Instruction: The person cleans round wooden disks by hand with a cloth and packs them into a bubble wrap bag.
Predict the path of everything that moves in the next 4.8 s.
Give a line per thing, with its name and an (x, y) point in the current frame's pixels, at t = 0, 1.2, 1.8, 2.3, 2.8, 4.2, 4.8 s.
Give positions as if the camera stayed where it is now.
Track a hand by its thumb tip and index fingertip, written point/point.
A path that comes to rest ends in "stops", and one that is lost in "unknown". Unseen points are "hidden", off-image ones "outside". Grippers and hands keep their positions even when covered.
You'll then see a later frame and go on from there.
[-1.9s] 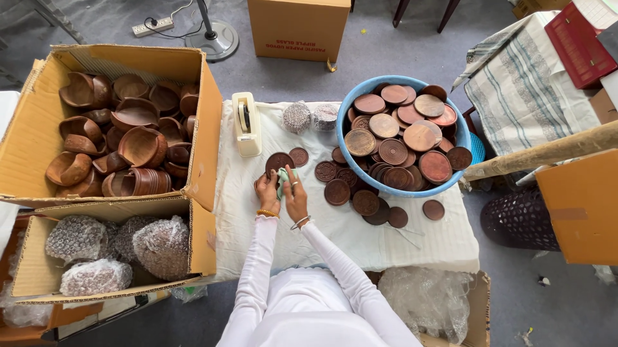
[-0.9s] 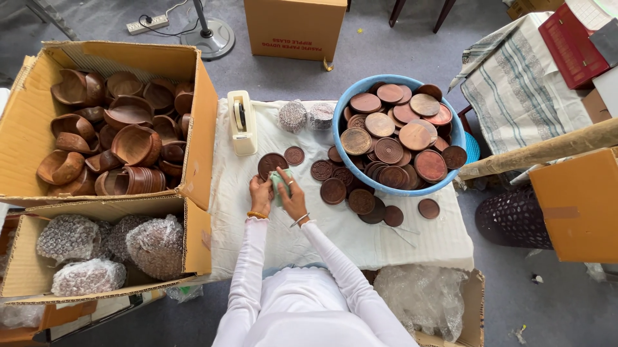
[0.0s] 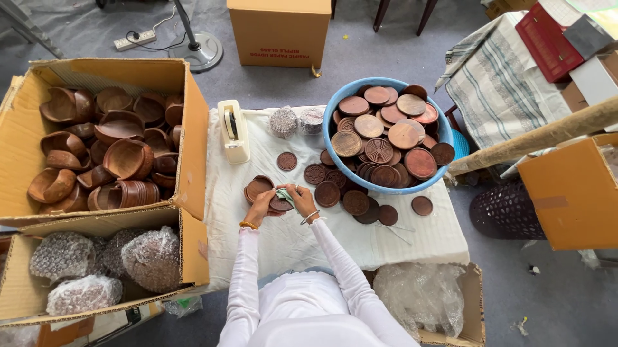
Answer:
round carved wooden disk: (280, 201) (275, 214) (270, 194) (279, 217) (261, 195) (281, 194) (277, 193)
light green cloth: (284, 195) (277, 204) (278, 198) (277, 205) (271, 204) (290, 199) (291, 192)
left hand: (274, 188)/(283, 192) (276, 213)/(278, 208) (269, 199)/(270, 194) (278, 206)/(283, 207) (259, 193)/(256, 187) (280, 198)/(274, 185) (280, 198)/(272, 189)
right hand: (287, 184)/(278, 186) (282, 193)/(273, 195) (276, 200)/(278, 184) (279, 191)/(270, 199) (268, 211)/(270, 193) (287, 203)/(294, 185) (289, 196)/(286, 184)

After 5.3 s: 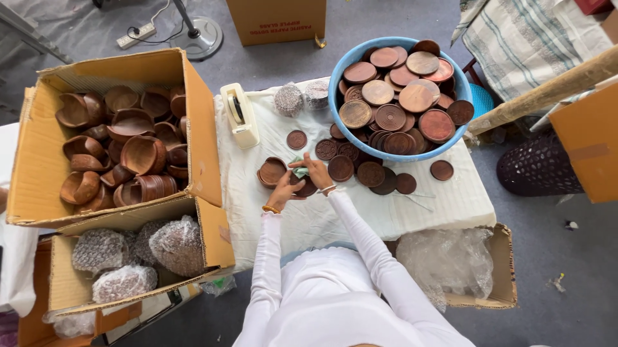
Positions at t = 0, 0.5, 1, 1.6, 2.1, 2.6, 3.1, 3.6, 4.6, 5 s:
round carved wooden disk: (303, 185) (290, 182) (286, 191) (277, 181) (276, 182) (280, 182) (284, 183) (290, 178) (276, 185) (282, 191)
light green cloth: (300, 173) (288, 186) (297, 183) (286, 193) (285, 197) (284, 190) (277, 188) (284, 184) (282, 188) (309, 179)
left hand: (305, 184)/(301, 169) (276, 180)/(283, 175) (281, 181)/(285, 177) (280, 183)/(278, 176) (277, 183)/(274, 177) (278, 183)/(275, 178) (278, 186)/(275, 179) (273, 180)/(283, 175) (267, 179)/(277, 168) (274, 182)/(271, 179)
right hand: (305, 154)/(290, 164) (284, 188)/(278, 171) (288, 188)/(282, 173) (286, 192)/(283, 178) (285, 196)/(278, 182) (287, 197)/(277, 186) (282, 200)/(272, 189) (287, 193)/(278, 182) (286, 188)/(281, 174) (316, 172)/(312, 167)

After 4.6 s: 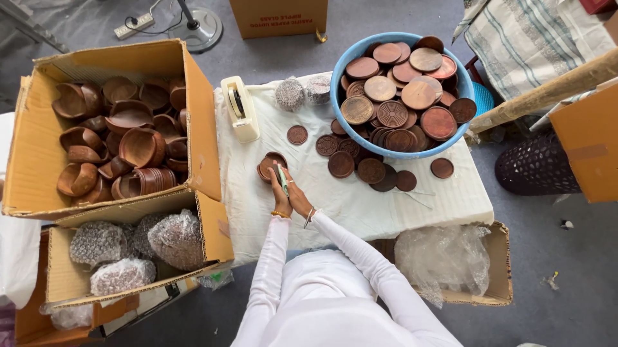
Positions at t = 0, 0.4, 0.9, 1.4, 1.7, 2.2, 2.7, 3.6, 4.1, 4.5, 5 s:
round carved wooden disk: (277, 176) (281, 182) (266, 166) (266, 163) (275, 158) stops
light green cloth: (283, 179) (308, 171) (311, 184) (308, 182) (307, 182) (313, 165) (346, 145) stops
long bubble wrap piece: hidden hidden hidden hidden hidden hidden hidden (448, 253) (443, 252) (450, 247) (448, 240)
left hand: (268, 170)/(278, 159) (275, 174)/(271, 171) (271, 180)/(254, 167) (274, 173)/(261, 154) (275, 172)/(260, 158) (281, 179)/(261, 157) (283, 180)/(262, 158) (285, 178)/(265, 156) (285, 177)/(265, 155) (321, 182)/(319, 164) (423, 257)/(429, 214)
right hand: (287, 179)/(282, 166) (318, 164)/(314, 160) (319, 176)/(314, 177) (318, 177)/(311, 178) (317, 176)/(311, 178) (316, 170)/(331, 156) (397, 195)/(416, 189) (431, 244)/(431, 246) (451, 251)/(449, 248) (457, 232)/(474, 229) (463, 227)/(472, 222)

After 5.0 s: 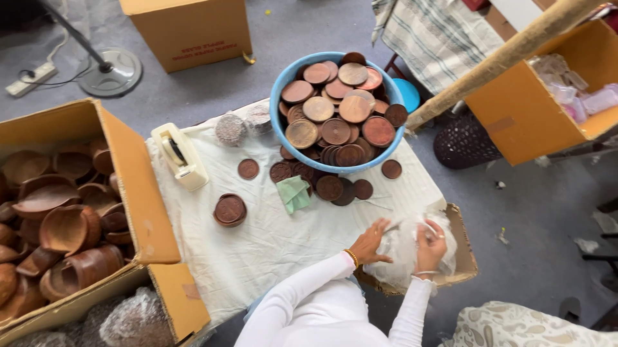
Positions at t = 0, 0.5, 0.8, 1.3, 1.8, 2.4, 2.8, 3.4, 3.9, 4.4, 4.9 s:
long bubble wrap piece: (410, 241) (406, 232) (396, 198) (309, 207) (295, 207) (298, 212) (327, 196) (307, 189) (307, 193) (297, 216) (291, 207)
left hand: (393, 262)/(389, 219) (383, 220)/(387, 212) (352, 181)/(356, 174) (254, 173)/(257, 167) (221, 165)/(229, 159) (245, 169)/(255, 165) (268, 174)/(262, 167) (249, 179)/(251, 171) (225, 181)/(225, 172) (240, 195)/(234, 176) (253, 192)/(262, 177)
right hand: (420, 226)/(427, 219) (380, 241)/(405, 227) (396, 243)/(403, 239) (410, 245)/(416, 249) (401, 207)/(422, 209) (422, 195)/(423, 193) (349, 213)/(350, 204) (385, 189)/(378, 193) (412, 205)/(402, 210) (314, 233)/(330, 189) (340, 164)/(331, 173)

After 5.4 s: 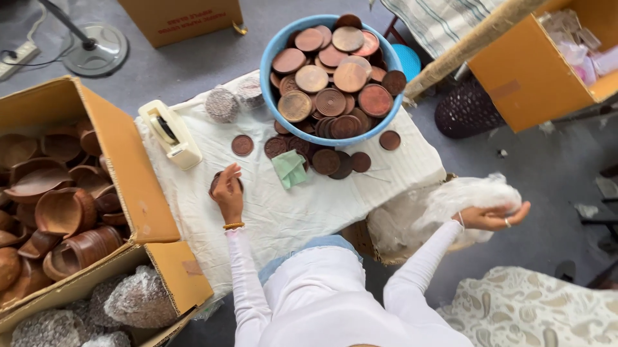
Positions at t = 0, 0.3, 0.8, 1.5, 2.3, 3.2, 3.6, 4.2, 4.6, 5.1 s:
long bubble wrap piece: (468, 200) (502, 213) (415, 243) stops
bubble wrap bag: hidden hidden hidden (383, 223) (377, 225) (190, 200) (236, 162) (255, 180) (254, 175) (251, 185)
left hand: (234, 176)/(236, 164) (239, 178)/(239, 165) (200, 218)/(205, 206) (198, 248)/(201, 235) (376, 232)/(382, 198) (270, 122)/(266, 103) (233, 124)/(224, 109) (226, 153)/(217, 143) (207, 161)/(206, 164) (209, 161)/(216, 169)
right hand: (507, 201)/(525, 198) (405, 209)/(407, 214) (404, 209)/(412, 212) (374, 232)/(375, 225) (377, 221)/(372, 214) (394, 211)/(408, 218) (396, 176)/(402, 175) (264, 161)/(266, 157) (269, 139)/(275, 128) (251, 175)/(245, 165)

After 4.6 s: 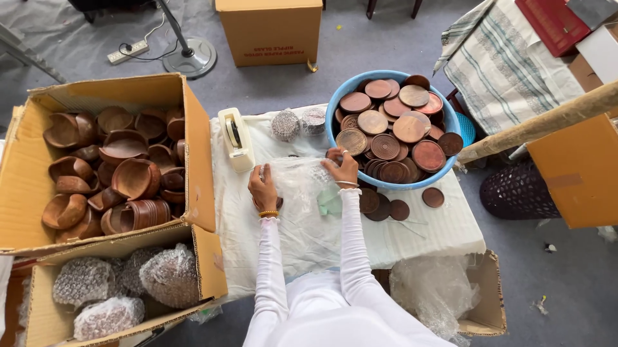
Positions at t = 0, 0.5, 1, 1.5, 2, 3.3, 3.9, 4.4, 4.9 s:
bubble wrap bag: (301, 188) (297, 195) (305, 188) (315, 188) (312, 196) (296, 194) (317, 208) (308, 209) (307, 212)
left hand: (267, 164)/(264, 167) (269, 164)/(271, 173) (275, 169)/(260, 169) (291, 181)/(288, 175) (285, 178)/(283, 175) (242, 185)/(252, 182) (305, 180)/(298, 176) (270, 177)/(271, 177) (283, 182)/(289, 173)
right hand: (323, 160)/(331, 152) (301, 186)/(299, 176) (323, 150)/(324, 152) (332, 147)/(332, 153) (315, 168)/(320, 145) (324, 159)/(323, 156) (307, 179)/(313, 164) (319, 175)/(321, 179) (309, 181)/(313, 177)

